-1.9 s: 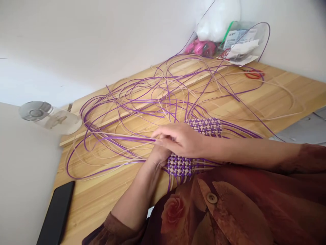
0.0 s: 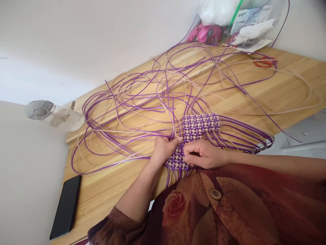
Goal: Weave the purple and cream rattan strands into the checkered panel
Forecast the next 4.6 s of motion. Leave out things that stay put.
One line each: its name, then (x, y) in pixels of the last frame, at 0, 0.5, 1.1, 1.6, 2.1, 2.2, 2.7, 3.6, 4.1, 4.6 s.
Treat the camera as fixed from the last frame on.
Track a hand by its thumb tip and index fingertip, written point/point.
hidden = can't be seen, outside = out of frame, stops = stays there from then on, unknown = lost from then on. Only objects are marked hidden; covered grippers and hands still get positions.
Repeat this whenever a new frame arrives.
purple and cream checkered woven panel: (191, 140) (188, 144) (189, 145) (190, 141) (190, 141) (190, 140) (190, 142) (187, 145) (185, 145) (187, 138)
purple rattan strand pair: (183, 147) (187, 152) (187, 150) (183, 108) (189, 104) (188, 107) (187, 110) hidden hidden hidden
long purple rattan strand: hidden hidden hidden hidden hidden hidden hidden (164, 139) (171, 130) (221, 93)
left hand: (181, 138)/(180, 140) (183, 138)/(181, 138) (183, 139)/(183, 139) (179, 133)/(180, 140) (184, 137)/(182, 141) (183, 137)/(181, 140) (180, 149)/(181, 142) (182, 148)/(183, 140) (182, 148)/(180, 143) (179, 140)/(177, 138)
right hand: (184, 159)/(192, 164) (180, 133)/(184, 138) (179, 125)/(185, 128) (184, 97)/(189, 101) (189, 88)/(193, 92) (189, 90)/(193, 94) (193, 112)/(198, 118) (185, 140)/(182, 140) (176, 130)/(179, 131) (227, 73)/(232, 82)

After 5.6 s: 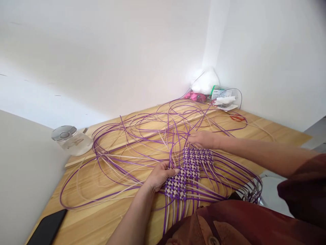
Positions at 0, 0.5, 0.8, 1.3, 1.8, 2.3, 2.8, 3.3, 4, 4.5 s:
purple and cream checkered woven panel: (187, 171) (187, 170) (186, 168) (182, 176) (185, 172) (184, 175) (186, 171) (184, 175) stops
long purple rattan strand: (187, 140) (183, 136) (185, 128) (189, 105) (192, 133) hidden hidden hidden hidden hidden
cream rattan strand pair: hidden hidden hidden hidden (171, 155) (173, 160) (182, 181) (179, 178) stops
right hand: (192, 142)/(190, 144) (187, 138)/(185, 139) unknown

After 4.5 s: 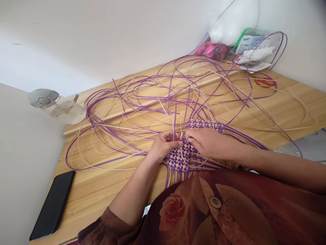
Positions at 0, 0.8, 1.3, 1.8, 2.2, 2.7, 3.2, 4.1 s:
cream rattan strand pair: (183, 150) (184, 150) (182, 149) (181, 137) (182, 137) (182, 136) (181, 137) hidden
left hand: (185, 143)/(181, 137) (186, 139)/(184, 142) (185, 139)/(182, 142) (184, 140)/(180, 144) (185, 139)/(184, 142) (186, 140)/(183, 142) (187, 141)/(185, 142) (186, 142)/(183, 144)
right hand: (190, 139)/(191, 143) (189, 141)/(197, 147) (191, 145)/(191, 141) (192, 140)/(190, 143) (184, 134)/(182, 136) (197, 144)/(196, 147) (184, 135)/(186, 134) (186, 132)/(188, 131)

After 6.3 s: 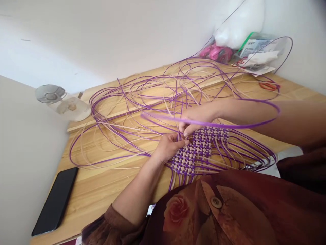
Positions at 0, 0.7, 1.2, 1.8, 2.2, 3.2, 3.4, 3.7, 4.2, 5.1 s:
long purple rattan strand: hidden (166, 177) (216, 155) hidden hidden hidden hidden hidden hidden hidden
cream rattan strand pair: hidden hidden (186, 138) (186, 138) (187, 142) (187, 150) (186, 149) (189, 150) (190, 148) (195, 124)

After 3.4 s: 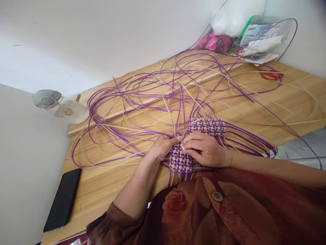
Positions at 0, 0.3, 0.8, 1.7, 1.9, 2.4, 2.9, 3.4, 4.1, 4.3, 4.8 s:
cream rattan strand pair: (183, 146) (186, 148) (187, 146) (193, 120) (190, 121) (187, 132) hidden hidden (188, 136) (188, 139) (189, 142)
left hand: (186, 138)/(183, 141) (186, 137)/(183, 141) (187, 140)/(185, 143) (188, 139)/(185, 142) (186, 144)/(184, 143) (185, 149)/(183, 143) (188, 152)/(190, 144) (191, 143)/(191, 139) (191, 140)/(192, 138) stops
right hand: (189, 154)/(187, 154) (191, 159)/(192, 161) (189, 153)/(192, 158) (194, 108)/(199, 110) (196, 101)/(198, 103) (189, 133)/(185, 134) (189, 135)/(183, 136) (189, 135)/(190, 138) (190, 135)/(191, 137) (189, 136)/(190, 139) (192, 140)/(188, 140)

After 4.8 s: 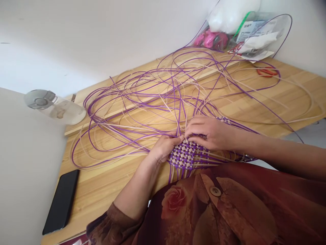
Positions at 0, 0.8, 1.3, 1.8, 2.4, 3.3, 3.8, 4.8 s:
cream rattan strand pair: (186, 140) (187, 139) (187, 140) (188, 140) (187, 141) (191, 116) hidden hidden
left hand: (188, 137)/(187, 137) (189, 136)/(187, 138) (188, 136)/(187, 140) (189, 139)/(187, 142) (189, 137)/(189, 138) (186, 143)/(185, 142) (186, 146)/(184, 140) (184, 144)/(180, 137)
right hand: (189, 137)/(185, 138) (188, 144)/(192, 144) (189, 148)/(193, 149) (189, 146)/(196, 149) (183, 131)/(188, 135) (194, 106)/(200, 112) (176, 131)/(176, 130) (183, 127)/(175, 124)

